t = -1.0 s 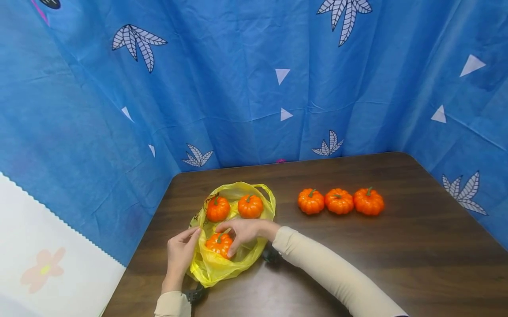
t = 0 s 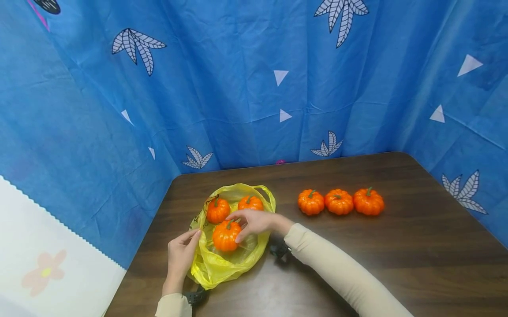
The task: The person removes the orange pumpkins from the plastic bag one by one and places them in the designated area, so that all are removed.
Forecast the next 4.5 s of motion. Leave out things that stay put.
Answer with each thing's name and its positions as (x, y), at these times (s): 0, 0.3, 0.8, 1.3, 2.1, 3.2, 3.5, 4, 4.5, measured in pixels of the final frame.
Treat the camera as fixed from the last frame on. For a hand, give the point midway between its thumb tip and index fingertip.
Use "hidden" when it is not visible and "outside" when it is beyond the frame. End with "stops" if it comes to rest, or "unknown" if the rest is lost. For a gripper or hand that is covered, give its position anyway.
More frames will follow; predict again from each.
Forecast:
small orange pumpkin: (227, 236) (232, 231) (242, 229) (257, 231) (282, 226) (310, 226) (313, 227) stops
right hand: (229, 234) (234, 228) (246, 225) (260, 227) (285, 223) (313, 223) (317, 224) (320, 226) (320, 227)

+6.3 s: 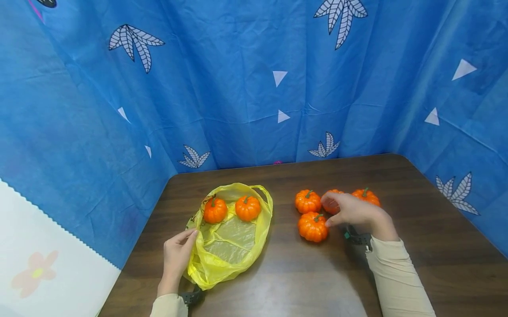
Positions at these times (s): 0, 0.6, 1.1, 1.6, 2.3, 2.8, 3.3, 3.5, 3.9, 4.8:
small orange pumpkin: (248, 208) (248, 208) (248, 208) (248, 208) (248, 209) (248, 209) (247, 211) (247, 212) (243, 217) (240, 224)
right hand: (323, 216) (302, 209) (271, 215) (254, 205) (247, 202) (247, 206) (247, 210) (246, 212) (243, 216) (239, 222)

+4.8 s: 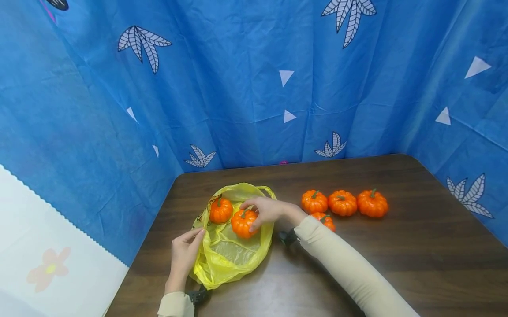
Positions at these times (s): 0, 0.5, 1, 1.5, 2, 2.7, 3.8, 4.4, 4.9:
small orange pumpkin: (245, 224) (245, 229) (251, 235) (258, 242) (270, 244) (296, 236) (338, 223) (349, 218) (351, 221)
right hand: (244, 222) (244, 227) (250, 234) (257, 240) (269, 242) (298, 236) (342, 221) (352, 216) (352, 219)

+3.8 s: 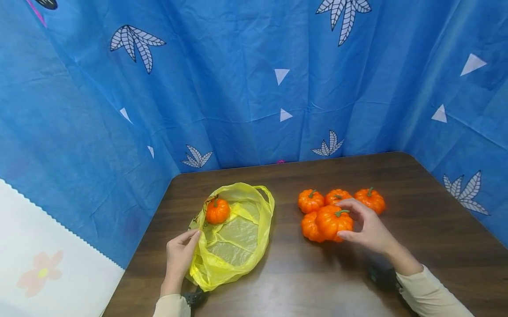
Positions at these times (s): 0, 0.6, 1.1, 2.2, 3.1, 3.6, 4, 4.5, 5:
small orange pumpkin: (334, 223) (345, 217) (347, 220) (349, 225) stops
right hand: (338, 220) (348, 216) (349, 219) (351, 224) (348, 225) (350, 226) (351, 226) (354, 218) (345, 213)

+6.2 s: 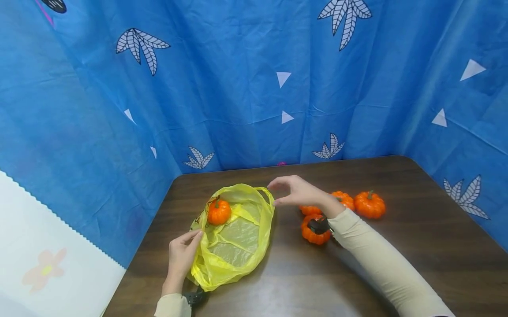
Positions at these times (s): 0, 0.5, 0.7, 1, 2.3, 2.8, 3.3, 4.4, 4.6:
small orange pumpkin: (219, 211) (219, 211) (219, 211) (219, 211) (218, 212) (218, 212) (218, 217) (222, 220) (223, 221)
right hand: (270, 198) (241, 211) (235, 213) (228, 211) (220, 214) (220, 215) (221, 218) (226, 220) (227, 222)

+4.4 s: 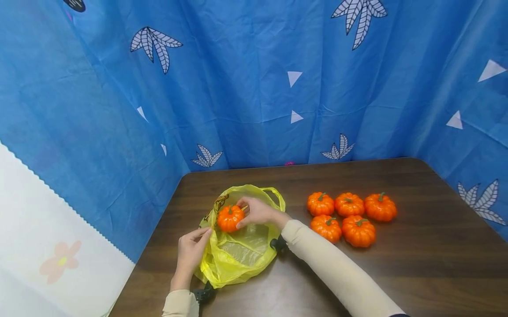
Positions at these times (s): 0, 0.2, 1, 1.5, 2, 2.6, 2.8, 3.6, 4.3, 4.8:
small orange pumpkin: (231, 218) (231, 220) (234, 225) (239, 228) (242, 237) (254, 247) (260, 247) (288, 254) (316, 243) (333, 235)
right hand: (235, 219) (236, 220) (239, 224) (245, 228) (248, 237) (261, 244) (268, 246) (297, 250) (325, 240) (343, 230)

